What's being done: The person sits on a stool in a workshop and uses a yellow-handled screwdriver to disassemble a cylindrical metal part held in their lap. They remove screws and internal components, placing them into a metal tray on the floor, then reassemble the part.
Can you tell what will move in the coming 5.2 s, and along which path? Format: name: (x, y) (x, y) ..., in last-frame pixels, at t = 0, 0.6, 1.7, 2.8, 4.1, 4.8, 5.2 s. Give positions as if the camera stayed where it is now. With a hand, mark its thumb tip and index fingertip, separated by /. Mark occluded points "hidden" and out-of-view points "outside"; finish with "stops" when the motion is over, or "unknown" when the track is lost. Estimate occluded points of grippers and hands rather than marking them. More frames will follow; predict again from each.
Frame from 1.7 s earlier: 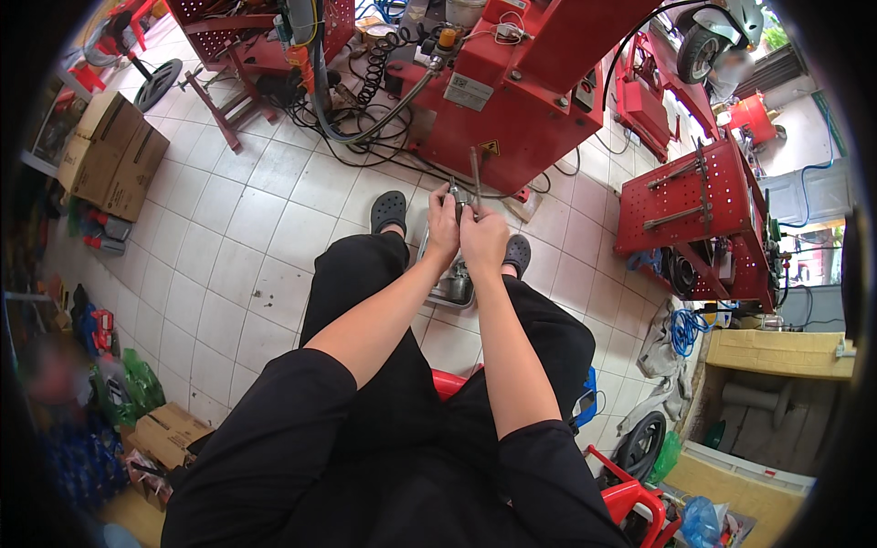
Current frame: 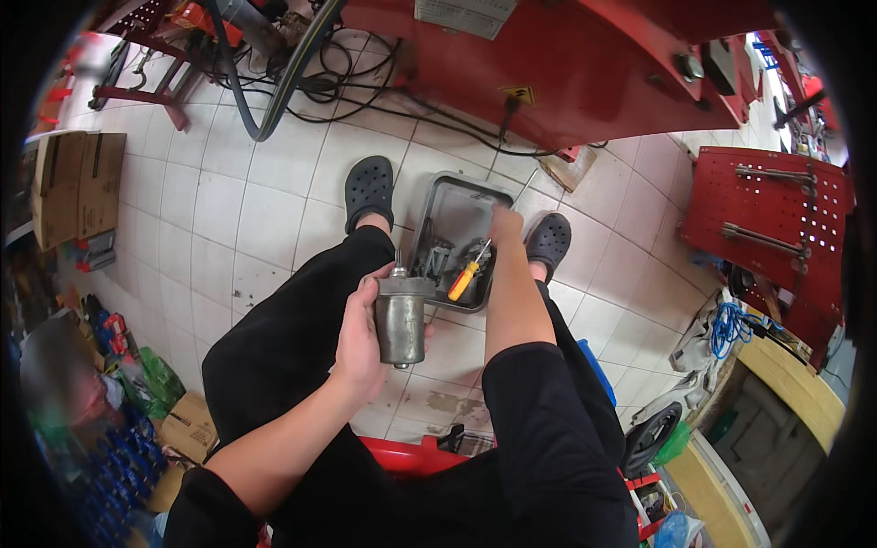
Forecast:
long yellow-handled screwdriver: (491, 241) (512, 344) (507, 370) (513, 350) (577, 422) (610, 403) (625, 394)
cylindrical metal motor body: (400, 329) (469, 315) (416, 319) (428, 321) (404, 319) (445, 266) (447, 225)
round metal motor end cap: (404, 286) (472, 306) (460, 346) (485, 337) (619, 395) (660, 368) (651, 356)
left hand: (370, 278)/(400, 270) (479, 363)/(454, 260) (435, 381)/(434, 329) (441, 368)/(435, 335) (404, 377)/(407, 324) (450, 308)/(432, 264) (453, 247)/(441, 215)
right hand: (493, 200)/(492, 211) (455, 340)/(485, 308) (446, 388)/(469, 321) (471, 355)/(481, 312) (687, 394)/(599, 364) (707, 366)/(655, 360) (697, 359)/(637, 332)

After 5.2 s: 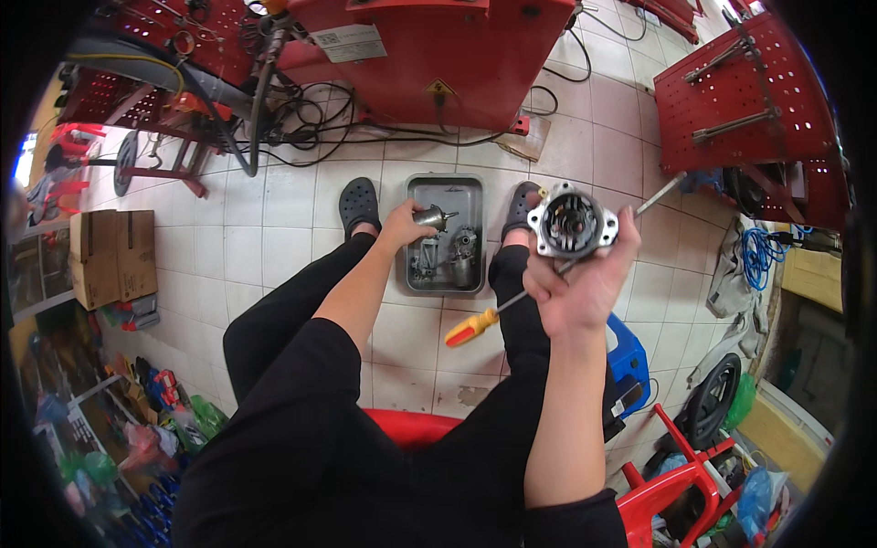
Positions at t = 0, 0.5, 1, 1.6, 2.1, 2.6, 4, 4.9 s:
long yellow-handled screwdriver: (562, 271) (565, 250) (550, 251) (478, 281) (465, 274) (437, 261) (422, 272) (427, 276)
cylindrical metal motor body: (429, 219) (437, 203) (432, 197) (408, 212) stops
round metal motor end cap: (570, 222) (556, 234) (537, 230) (457, 232) (366, 222) (351, 199) (299, 195) (294, 195)
left hand: (433, 233)/(419, 210) (435, 215)/(433, 194) (427, 205)/(424, 183) (416, 207)/(445, 207) (329, 209)/(370, 206) (311, 196)/(348, 183) (289, 193)/(282, 180) (297, 193)/(278, 181)
right hand: (632, 211)/(540, 203) (619, 211)/(536, 210) (597, 207)/(514, 208) (515, 191)/(449, 233) (457, 216)/(438, 232) (419, 241)/(421, 252) (418, 275)/(427, 267) (422, 276)/(432, 270)

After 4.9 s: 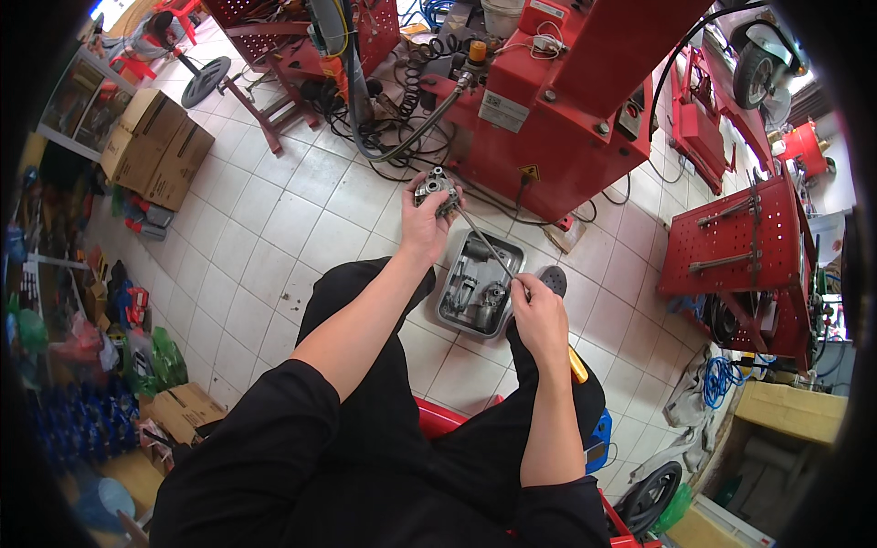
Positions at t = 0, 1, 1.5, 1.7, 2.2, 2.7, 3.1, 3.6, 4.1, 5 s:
long yellow-handled screwdriver: (518, 285) (509, 286) (514, 305) (531, 317) (521, 319) (501, 343) (468, 342) (470, 348) (470, 350) (463, 349)
round metal motor end cap: (437, 193) (436, 186) (453, 193) (456, 190) (460, 190) (469, 192) (474, 199) (484, 210) (487, 214) (498, 231)
left hand: (444, 192)/(426, 176) (445, 191)/(425, 169) (461, 198)/(442, 175) (462, 193)/(444, 173) (467, 192)/(450, 172) (473, 193)/(463, 172) (478, 203)/(473, 175) (490, 220)/(487, 189) (493, 225)/(490, 192) (503, 246)/(509, 208)
right hand: (519, 282)/(519, 283) (505, 286)/(502, 285) (524, 379)/(542, 377) (543, 370)/(542, 380) (533, 386)/(547, 384) (507, 354)/(494, 368) (471, 325)/(468, 337) (475, 324)/(467, 330) (481, 318)/(471, 326) (470, 319)/(474, 327)

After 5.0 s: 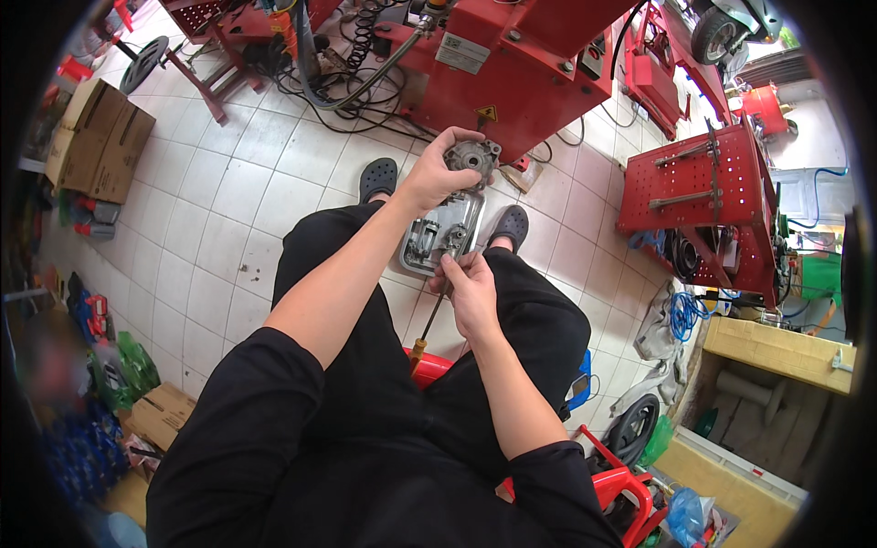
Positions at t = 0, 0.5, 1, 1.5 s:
round metal motor end cap: (471, 162) (472, 167) (453, 160) (430, 144)
left hand: (478, 176)/(481, 139) (476, 174)/(476, 144) (459, 160)/(450, 137) (437, 143)/(420, 125)
right hand: (448, 255)/(453, 263) (450, 253)/(457, 261) (446, 262)/(450, 260) (421, 327)/(425, 323)

